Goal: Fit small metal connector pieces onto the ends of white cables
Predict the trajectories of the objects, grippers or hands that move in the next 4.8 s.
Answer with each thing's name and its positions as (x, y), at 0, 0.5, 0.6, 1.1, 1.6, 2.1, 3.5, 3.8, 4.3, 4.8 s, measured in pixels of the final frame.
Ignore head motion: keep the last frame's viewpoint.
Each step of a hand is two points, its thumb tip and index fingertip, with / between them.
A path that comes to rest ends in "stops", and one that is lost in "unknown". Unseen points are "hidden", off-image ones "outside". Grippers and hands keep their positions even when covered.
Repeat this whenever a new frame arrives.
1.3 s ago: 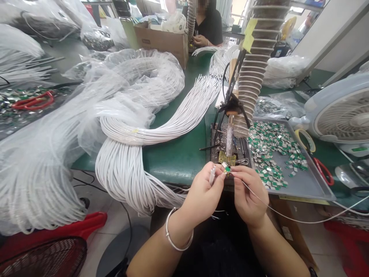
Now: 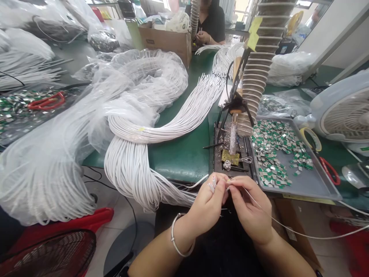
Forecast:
bunch of white cables: (213, 185) (222, 194) (216, 186) (211, 182) (212, 181) (214, 180) (215, 177) (217, 174) (217, 170) (217, 169)
thin silver solder wire: (273, 219) (290, 219) (310, 220) (313, 202) (312, 205) (287, 217) (279, 227) (277, 215) (276, 213) (275, 213)
small green and silver connector: hidden hidden hidden hidden hidden (242, 175) (235, 173) (234, 170) (235, 165) (235, 163)
left hand: (226, 176)/(229, 186) (239, 191)/(236, 199) (235, 186)/(232, 193) (230, 177)/(229, 186) (230, 176)/(228, 185) (227, 174)/(226, 181) (227, 173)/(224, 181) (229, 170)/(226, 178) (229, 167)/(228, 172) (229, 166)/(227, 172)
right hand: (232, 189)/(229, 187) (247, 189)/(246, 190) (264, 180)/(261, 178) (260, 167)/(256, 164) (263, 164)/(259, 162) (247, 176)/(243, 176) (248, 187)/(247, 174) (243, 184)/(238, 178) (242, 177)/(236, 171) (242, 176)/(236, 170)

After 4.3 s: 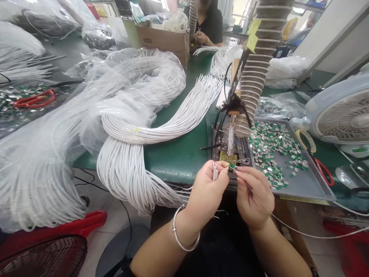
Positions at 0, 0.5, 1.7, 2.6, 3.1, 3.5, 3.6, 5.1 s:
bunch of white cables: (215, 172) (215, 171) (213, 178) (215, 169) (213, 167) (214, 168) (213, 170) (216, 179)
thin silver solder wire: (273, 215) (273, 215) (273, 212) (271, 203) (270, 202) (270, 201) (271, 203) (313, 227)
small green and silver connector: (233, 166) (233, 165) (233, 174) (228, 162) (228, 161) (228, 161) (227, 162) hidden
left hand: (227, 168)/(225, 174) (227, 168)/(224, 174) (228, 174)/(229, 179) (227, 169)/(225, 174) (226, 168)/(226, 173) (226, 169)/(225, 174) (226, 170)/(225, 175) (222, 184)/(221, 184)
right hand: (240, 179)/(234, 173) (240, 178)/(234, 172) (239, 177)/(234, 175) (236, 174)/(232, 171) (236, 173)/(231, 170) (236, 173)/(231, 170) (236, 175)/(231, 171) (272, 187)/(265, 180)

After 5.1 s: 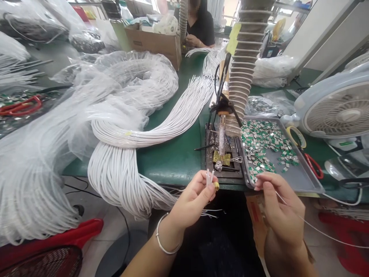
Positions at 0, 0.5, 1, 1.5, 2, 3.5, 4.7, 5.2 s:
bunch of white cables: (209, 179) (209, 177) (206, 176) (207, 178) (208, 176) (206, 171) (208, 177) (207, 176)
thin silver solder wire: (303, 220) (305, 205) (303, 210) (285, 216) (267, 203) (267, 208) (266, 211) (267, 206)
small green and silver connector: hidden hidden hidden (239, 169) (223, 169) (226, 164) (227, 174) (222, 167)
left hand: (215, 184)/(215, 184) (215, 180)/(218, 181) (216, 175)/(214, 181) (218, 174)/(215, 178) (220, 171)/(219, 175) (221, 168)/(218, 177) (223, 173)/(224, 179) (222, 172)/(220, 178)
right hand: (264, 184)/(257, 178) (254, 171)/(250, 169) (262, 167)/(257, 166) (255, 177)/(254, 163) (234, 181)/(226, 178) (233, 178)/(227, 173) (231, 175)/(227, 174) (237, 178)/(230, 169)

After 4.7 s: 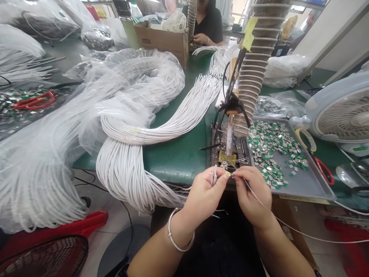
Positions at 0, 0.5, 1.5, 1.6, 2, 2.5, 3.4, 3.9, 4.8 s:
bunch of white cables: (213, 177) (212, 175) (209, 168) (209, 168) (209, 168) (211, 176) (211, 173) (216, 174) (217, 177)
thin silver solder wire: (274, 215) (274, 210) (273, 202) (273, 202) (273, 201) (273, 207) (315, 201) (311, 207) (288, 217)
small green and silver connector: (232, 175) (228, 168) (226, 161) (226, 161) (226, 160) (226, 167) hidden hidden hidden
left hand: (228, 174)/(229, 180) (228, 172)/(226, 179) (227, 167)/(224, 173) (227, 167)/(224, 173) (226, 167)/(223, 173) (226, 171)/(224, 181) (217, 173)/(221, 177) (224, 176)/(219, 177) (230, 173)/(224, 180)
right hand: (237, 176)/(233, 175) (243, 180)/(236, 170) (240, 177)/(232, 172) (240, 177)/(232, 172) (238, 176)/(232, 171) (240, 183)/(231, 176) (262, 177)/(258, 176) (261, 174)/(258, 174) (250, 178)/(245, 174)

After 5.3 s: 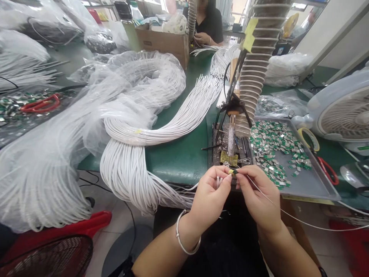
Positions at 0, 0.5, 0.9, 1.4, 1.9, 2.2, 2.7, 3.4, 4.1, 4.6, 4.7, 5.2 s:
bunch of white cables: (219, 182) (217, 182) (216, 178) (215, 174) stops
thin silver solder wire: (279, 209) (277, 218) (277, 214) (275, 212) stops
small green and silver connector: (235, 172) (235, 173) (233, 170) (233, 165) stops
left hand: (237, 174)/(229, 183) (234, 174)/(229, 182) (230, 171)/(226, 180) (229, 167)/(226, 175) stops
right hand: (238, 175)/(235, 174) (243, 180)/(237, 172) (244, 185)/(237, 178) (242, 181)/(234, 173) stops

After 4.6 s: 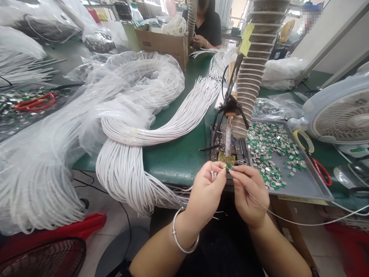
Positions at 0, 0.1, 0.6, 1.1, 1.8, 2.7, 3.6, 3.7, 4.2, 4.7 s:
bunch of white cables: (213, 175) (213, 175) (214, 175) (211, 181) (212, 182) (209, 173) (209, 180) (211, 185) (217, 182) (217, 179)
thin silver solder wire: (269, 212) (269, 211) (270, 212) (273, 211) (269, 210) (269, 201) (270, 206) (273, 211) (313, 211) (308, 201)
small green and silver connector: (229, 166) (230, 166) (231, 166) (231, 174) (228, 173) (226, 162) (226, 167) (229, 173) hidden hidden
left hand: (226, 168)/(222, 176) (226, 168)/(222, 176) (227, 168)/(224, 177) (227, 175)/(224, 182) (228, 179)/(225, 184) (226, 168)/(223, 174) (225, 174)/(223, 180) (223, 176)/(226, 185) (225, 183)/(224, 186) (223, 179)/(223, 184)
right hand: (236, 180)/(229, 173) (236, 179)/(229, 173) (237, 180)/(230, 172) (242, 181)/(234, 173) (240, 181)/(239, 167) (236, 177)/(230, 172) (238, 183)/(230, 178) (241, 186)/(234, 180) (268, 173)/(262, 168) (256, 165)/(252, 166)

